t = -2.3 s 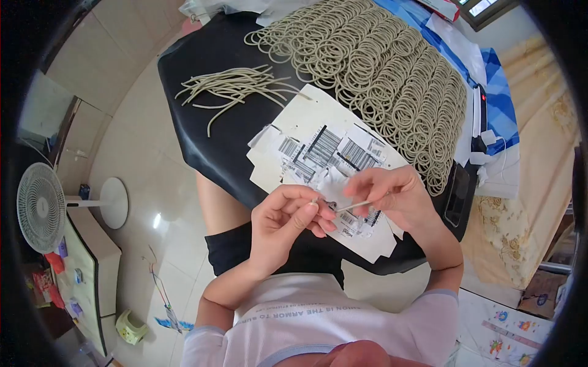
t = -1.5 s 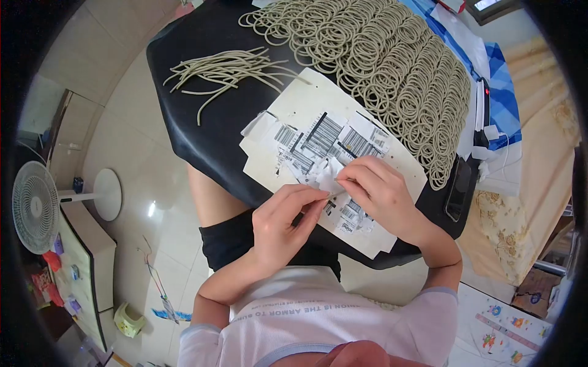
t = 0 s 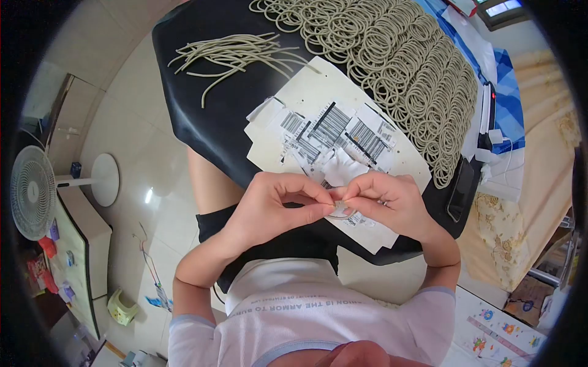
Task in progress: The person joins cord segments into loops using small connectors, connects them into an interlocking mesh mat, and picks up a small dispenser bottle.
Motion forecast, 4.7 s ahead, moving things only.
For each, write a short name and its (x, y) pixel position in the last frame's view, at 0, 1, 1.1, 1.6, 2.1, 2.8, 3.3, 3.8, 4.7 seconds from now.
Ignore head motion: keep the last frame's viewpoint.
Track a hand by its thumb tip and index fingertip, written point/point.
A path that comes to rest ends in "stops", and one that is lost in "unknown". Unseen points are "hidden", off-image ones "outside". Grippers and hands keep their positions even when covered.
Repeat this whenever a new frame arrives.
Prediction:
beige cord segment: (339, 216) (338, 223) (338, 224) (334, 225) (332, 222) (301, 208) (278, 200) (345, 186) (445, 95)
left hand: (325, 208)/(328, 203) (323, 214)/(326, 210) (323, 215)/(325, 211) (321, 214)/(323, 208) (322, 208)/(322, 203) (282, 191)/(297, 188) (280, 176)/(293, 175) (321, 186)/(325, 177) (253, 76)/(258, 61)
right hand: (350, 203)/(348, 194) (346, 217)/(344, 206) (346, 217)/(344, 206) (344, 212)/(341, 203) (342, 206)/(340, 197) (399, 202)/(375, 189) (381, 207)/(374, 196) (367, 196)/(372, 184) (447, 96)/(448, 93)

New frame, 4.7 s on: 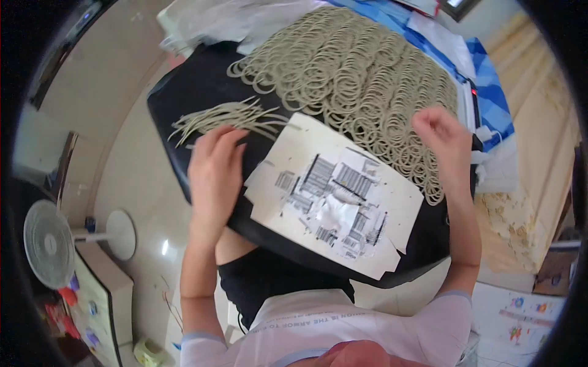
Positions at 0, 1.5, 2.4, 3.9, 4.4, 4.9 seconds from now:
beige cord segment: hidden (276, 202) (347, 245) (338, 232) (337, 234) (336, 245)
left hand: (242, 149)/(243, 135) (246, 204)/(241, 201) (322, 243)/(322, 235) (325, 242)/(323, 234) (321, 240)/(320, 231) (322, 243)/(324, 235)
right hand: (415, 124)/(416, 120) (331, 199)/(321, 176) (354, 222)/(348, 217) (342, 216)/(345, 213) (343, 222)/(344, 216) (345, 236)/(340, 229)

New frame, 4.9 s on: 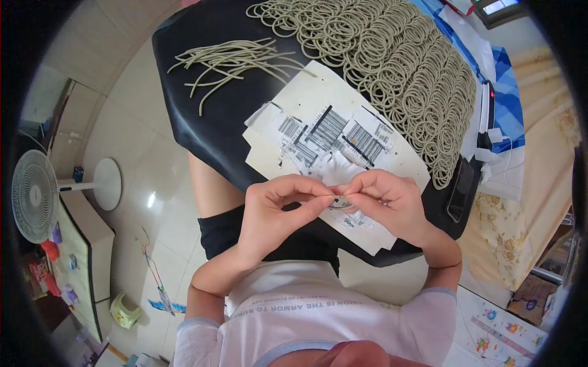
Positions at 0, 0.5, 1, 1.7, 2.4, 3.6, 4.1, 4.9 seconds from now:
beige cord segment: (340, 206) (339, 207) (339, 207) (337, 208) (346, 196) (428, 59) hidden hidden
beige cord segment: hidden hidden hidden hidden hidden (271, 70) (295, 171) (340, 213)
left hand: (324, 202)/(328, 192) (324, 203)/(328, 193) (323, 200)/(328, 193) (322, 197)/(324, 193) (320, 190)/(318, 170) (237, 77)/(229, 74) (271, 184)/(265, 169) (305, 231)/(318, 223)
right hand: (350, 198)/(346, 189) (350, 199)/(345, 190) (349, 198)/(344, 191) (348, 193)/(341, 188) (366, 176)/(355, 178) (421, 55)/(423, 53) (312, 202)/(299, 149) (362, 204)/(357, 189)

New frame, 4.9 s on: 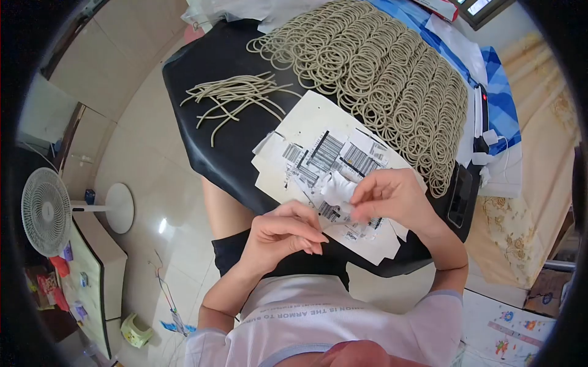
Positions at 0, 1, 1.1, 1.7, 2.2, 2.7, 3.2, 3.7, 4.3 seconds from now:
beige cord segment: (338, 225) (339, 204) (338, 205) (338, 204) (337, 204) (335, 212) (334, 223) stops
left hand: (308, 241)/(319, 234) (320, 211)/(323, 203) (320, 211)/(322, 202) (320, 211)/(320, 204) (320, 209)/(318, 201) (320, 210)/(321, 203) (323, 216)/(323, 210) (323, 214)/(325, 209) (322, 212)/(324, 207)
right hand: (358, 215)/(353, 202) (347, 195)/(350, 190) (346, 195)/(349, 189) (346, 191)/(349, 188) (345, 193)/(347, 189) (345, 205)/(342, 198) (344, 212)/(340, 205) stops

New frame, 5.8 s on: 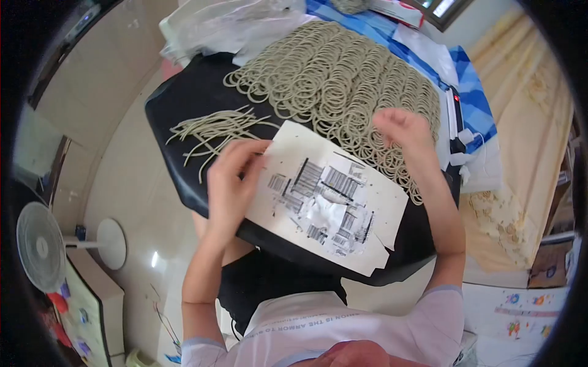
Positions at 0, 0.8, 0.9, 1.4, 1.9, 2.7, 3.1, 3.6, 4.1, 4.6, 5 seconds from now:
beige cord segment: (379, 136) (386, 85) (386, 85) hidden hidden hidden hidden hidden hidden hidden hidden
beige cord segment: hidden (243, 144) (243, 145) (247, 162) (322, 236) (329, 226) stops
left hand: (264, 159)/(267, 147) (241, 146)/(238, 142) (240, 145)/(237, 142) (241, 164)/(237, 160) (306, 233)/(312, 219) (312, 234)/(313, 226) stops
right hand: (374, 122)/(372, 124) (379, 77)/(380, 81) (379, 78)/(381, 81) (350, 154)/(347, 141) (349, 228)/(339, 218) (338, 215)/(335, 210) (332, 214)/(334, 209) stops

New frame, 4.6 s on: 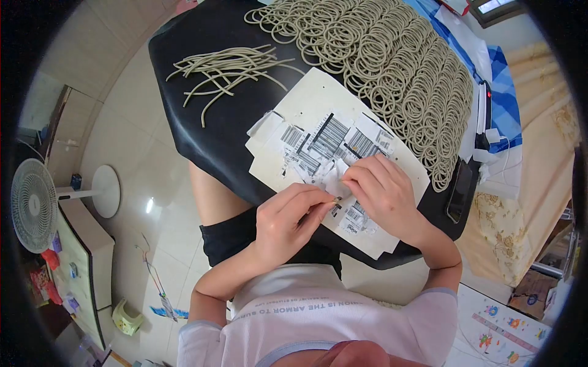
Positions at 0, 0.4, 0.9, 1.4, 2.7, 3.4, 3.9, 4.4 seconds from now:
beige cord segment: (345, 199) (346, 200) (346, 208) (343, 215) (341, 215) (341, 216) (343, 216) (357, 196)
left hand: (327, 204)/(327, 196) (328, 204)/(327, 196) (329, 203)/(330, 194) (331, 205)/(332, 197) (329, 203)/(332, 196) (330, 203)/(334, 196) (331, 202)/(335, 195) (312, 189)/(323, 180)
right hand: (351, 183)/(354, 178) (349, 183)/(353, 179) (355, 201)/(351, 191) (353, 203)/(349, 194) (351, 204)/(349, 195) (351, 205)/(350, 194) (352, 202)/(349, 195) (376, 178)/(367, 176)

